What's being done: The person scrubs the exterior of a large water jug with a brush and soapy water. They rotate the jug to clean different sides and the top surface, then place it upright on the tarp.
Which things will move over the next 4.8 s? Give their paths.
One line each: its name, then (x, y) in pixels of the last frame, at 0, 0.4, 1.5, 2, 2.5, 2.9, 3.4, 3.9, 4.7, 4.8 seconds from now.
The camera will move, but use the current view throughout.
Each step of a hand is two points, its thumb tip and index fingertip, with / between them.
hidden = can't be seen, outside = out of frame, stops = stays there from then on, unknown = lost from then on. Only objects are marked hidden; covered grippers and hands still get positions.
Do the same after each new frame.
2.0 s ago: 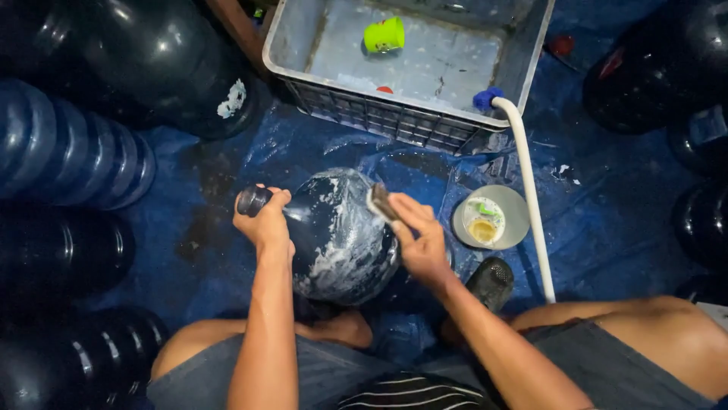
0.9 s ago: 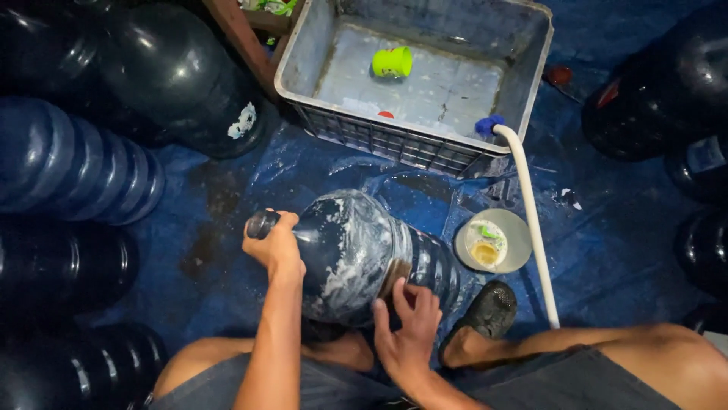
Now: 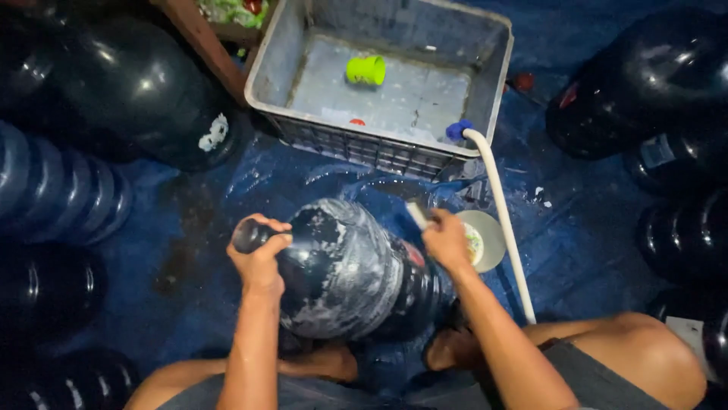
large soapy blue water jug: (350, 271) (345, 262) (328, 245) (324, 251) (333, 268) (334, 266) stops
small scrub brush: (419, 215) (461, 235) (379, 267) (386, 253) (396, 252) (401, 252) (417, 239) (374, 259) (381, 275) (406, 256)
left hand: (294, 237)/(268, 223) (290, 251)/(266, 221) (241, 220)/(214, 227) (258, 220)/(229, 222) (268, 224)/(246, 219) (263, 221)/(237, 221) (258, 228)/(220, 236) (264, 226)/(230, 229) (259, 220)/(221, 232) (255, 222)/(211, 244)
right hand: (431, 225)/(430, 211) (473, 237)/(475, 240) (374, 286)/(385, 258) (378, 270)/(389, 249) (403, 266)/(397, 247) (410, 261)/(402, 244) (423, 251)/(415, 226) (386, 272)/(374, 257) (399, 283)/(379, 270) (415, 270)/(406, 253)

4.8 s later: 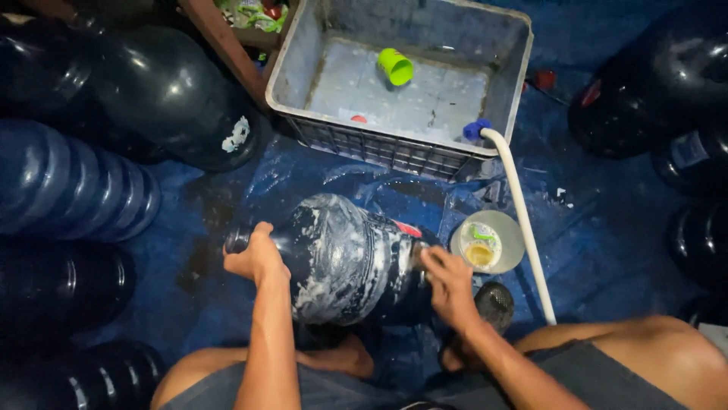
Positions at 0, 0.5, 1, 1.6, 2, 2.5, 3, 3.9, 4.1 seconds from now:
small scrub brush: (421, 256) (398, 253) (474, 237) (472, 235) (417, 257) (399, 222) (404, 247) (398, 250) (414, 247)
left hand: (272, 221)/(230, 242) (272, 224)/(233, 246) (267, 219)/(239, 232) (270, 216)/(252, 220) (290, 226)/(274, 219) (288, 224)/(246, 230) (286, 216)/(267, 215) (286, 224)/(255, 220) (286, 228)/(269, 224)
right hand: (430, 271)/(421, 253) (411, 269)/(399, 251) (475, 242)/(484, 243) (471, 240)/(476, 235) (411, 272)/(417, 256) (403, 234)/(406, 220) (410, 265)/(409, 246) (405, 265)/(402, 248) (419, 259)/(415, 242)

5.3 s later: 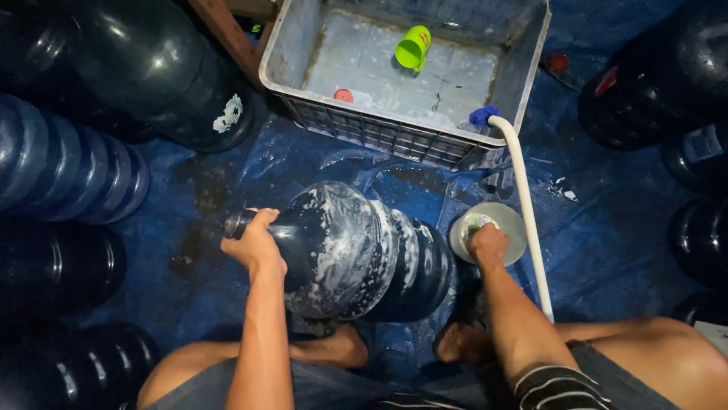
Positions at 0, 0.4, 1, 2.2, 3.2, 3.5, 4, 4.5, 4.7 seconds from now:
small scrub brush: (473, 231) (461, 221) (407, 262) (418, 229) (453, 227) (478, 223) (478, 230) (409, 230) (402, 271)
left hand: (282, 212)/(258, 212) (274, 208)/(242, 227) (272, 213)/(260, 210) (285, 218)/(267, 209) (289, 225)/(272, 210) (288, 216)/(269, 206) (269, 210)/(251, 209) (279, 213)/(259, 210) (266, 223)/(255, 215)
right hand: (481, 230)/(484, 235) (464, 231)/(467, 219) (396, 276)/(406, 258) (423, 246)/(421, 224) (459, 234)/(457, 221) (478, 232)/(484, 228) (484, 230)/(490, 229) (408, 248)/(420, 227) (394, 286)/(404, 266)

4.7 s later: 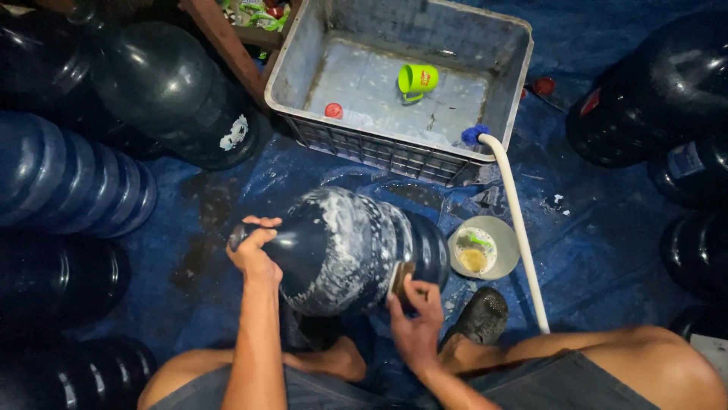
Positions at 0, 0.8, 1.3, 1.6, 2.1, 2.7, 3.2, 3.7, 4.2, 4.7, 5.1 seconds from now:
small scrub brush: (402, 281) (403, 225) (409, 250) (404, 256) (402, 270) (399, 261) (393, 286) (408, 260) (402, 247) (410, 258) (417, 244)
left hand: (272, 233)/(261, 225) (294, 236)/(280, 222) (283, 231)/(267, 225) (277, 232)/(261, 231) (274, 230)/(264, 226) (277, 231)/(270, 223) (276, 231)/(269, 222) (286, 235)/(274, 221) (285, 237)/(275, 220) stops
right hand: (394, 296)/(403, 276) (407, 228)/(410, 220) (404, 262)/(413, 246) (402, 270)/(411, 247) (408, 288)/(405, 268) (413, 276)/(398, 261) (416, 301)/(389, 288) (417, 277)/(404, 262) (415, 269)/(403, 254) (419, 270)/(410, 259) (424, 256)/(420, 240)

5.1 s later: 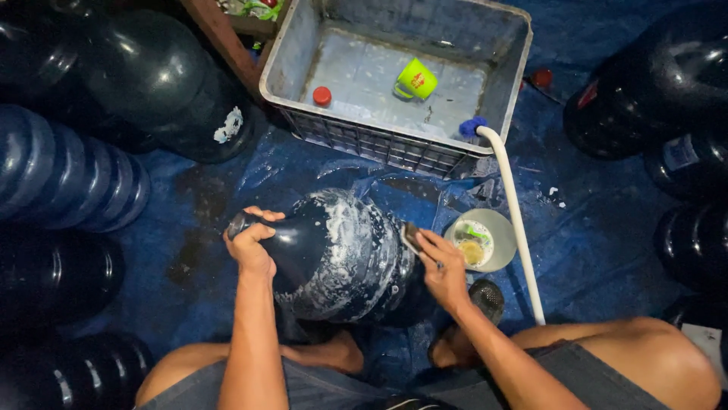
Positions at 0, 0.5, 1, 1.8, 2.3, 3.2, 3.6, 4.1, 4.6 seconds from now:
small scrub brush: (413, 238) (400, 235) (448, 232) (478, 231) (438, 230) (440, 233) (438, 232) (415, 234) (411, 242)
left hand: (276, 233)/(264, 216) (276, 235)/(268, 215) (273, 229)/(257, 223) (294, 234)/(277, 212) (293, 225)/(273, 204) (292, 224)/(274, 203) (295, 221)/(278, 204) (292, 219)/(272, 201) (283, 218)/(263, 218)
right hand: (421, 250)/(417, 234) (411, 249)/(404, 231) (452, 240)/(456, 223) (476, 233)/(488, 232) (448, 231)/(451, 222) (448, 233)/(455, 227) (444, 233)/(451, 226) (414, 239)/(422, 224) (409, 249)/(420, 235)

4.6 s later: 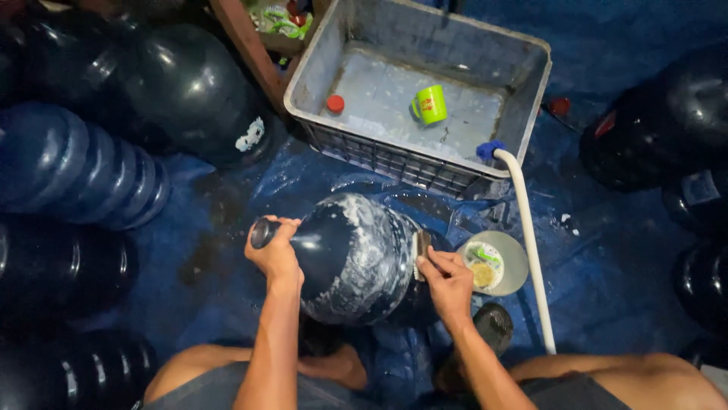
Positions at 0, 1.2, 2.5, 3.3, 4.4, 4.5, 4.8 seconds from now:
small scrub brush: (421, 254) (420, 239) (487, 247) (479, 244) (432, 241) (428, 231) (435, 266)
left hand: (297, 223)/(279, 222) (302, 231)/(282, 229) (302, 216)/(289, 205) (308, 217)/(295, 202) (313, 211)/(281, 213) stops
right hand: (418, 260)/(429, 248) (422, 252)/(423, 234) (487, 254)/(493, 245) (485, 251)/(487, 238) (425, 256)/(434, 244) (428, 237)/(435, 230) (439, 285)/(440, 264)

